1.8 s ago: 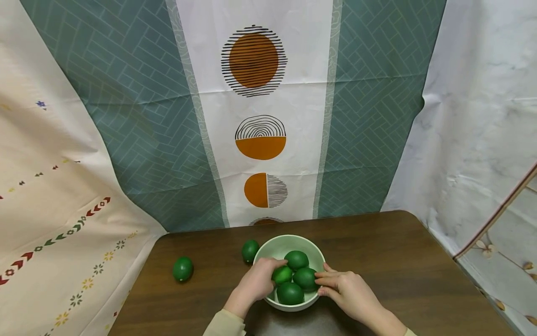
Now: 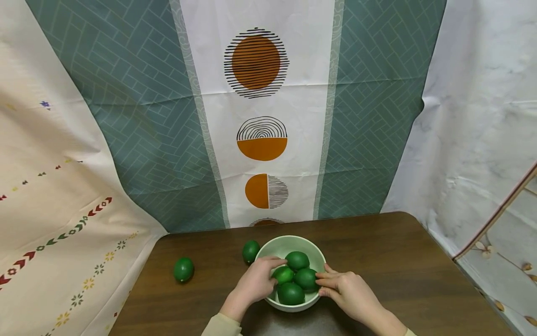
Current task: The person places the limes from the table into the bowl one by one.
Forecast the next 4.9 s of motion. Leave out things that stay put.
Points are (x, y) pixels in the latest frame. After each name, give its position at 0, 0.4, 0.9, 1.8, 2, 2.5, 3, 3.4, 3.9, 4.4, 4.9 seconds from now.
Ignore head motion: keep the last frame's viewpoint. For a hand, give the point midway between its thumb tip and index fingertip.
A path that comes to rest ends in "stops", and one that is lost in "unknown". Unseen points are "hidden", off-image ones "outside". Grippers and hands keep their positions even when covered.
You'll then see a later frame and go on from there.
left hand: (279, 272) (279, 266) (274, 258) (245, 250) (242, 251) (241, 249) (245, 246) (248, 246) stops

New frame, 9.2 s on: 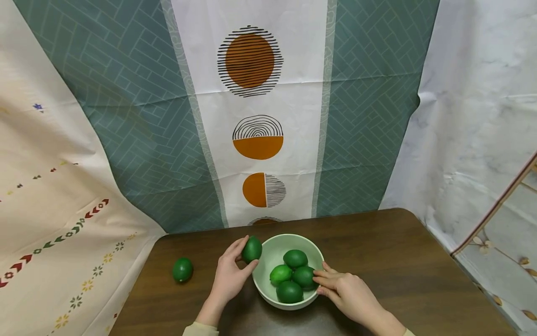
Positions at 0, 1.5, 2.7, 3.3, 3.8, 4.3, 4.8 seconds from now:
dark green lime: (252, 250) (272, 253) (277, 258) stops
left hand: (252, 249) (272, 255) (274, 258) (274, 259) (272, 257) (272, 254) (273, 249)

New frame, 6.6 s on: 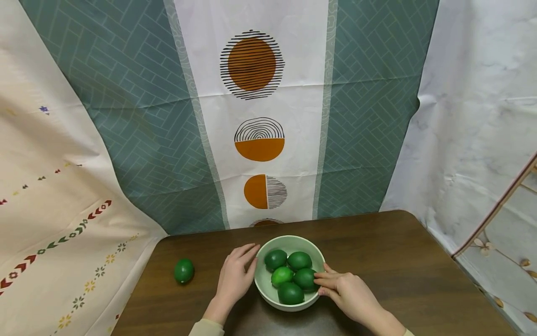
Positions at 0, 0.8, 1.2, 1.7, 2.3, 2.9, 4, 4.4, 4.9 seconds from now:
left hand: (257, 253) (225, 260) (209, 261) (188, 264) (179, 269) stops

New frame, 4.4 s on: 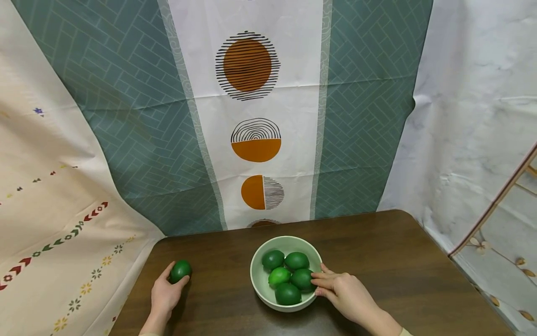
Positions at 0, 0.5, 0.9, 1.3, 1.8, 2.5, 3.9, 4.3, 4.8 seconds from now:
dark green lime: (180, 272) (179, 272) (177, 274) (177, 274) (179, 273) (182, 273) (197, 270) (206, 268) (215, 269)
left hand: (177, 269) (177, 269) (174, 271) (175, 270) (176, 270) (179, 270) (196, 266) (205, 265) (216, 265)

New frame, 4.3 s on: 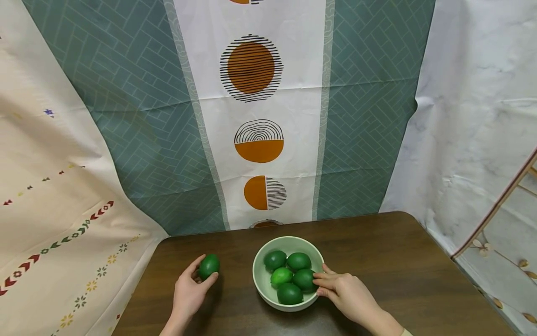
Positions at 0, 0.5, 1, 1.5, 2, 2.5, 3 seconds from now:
dark green lime: (209, 267) (218, 268) (234, 270) (256, 272) (267, 276) (269, 277) hidden
left hand: (208, 264) (219, 264) (235, 267) (256, 270) (268, 274) (271, 279) unknown

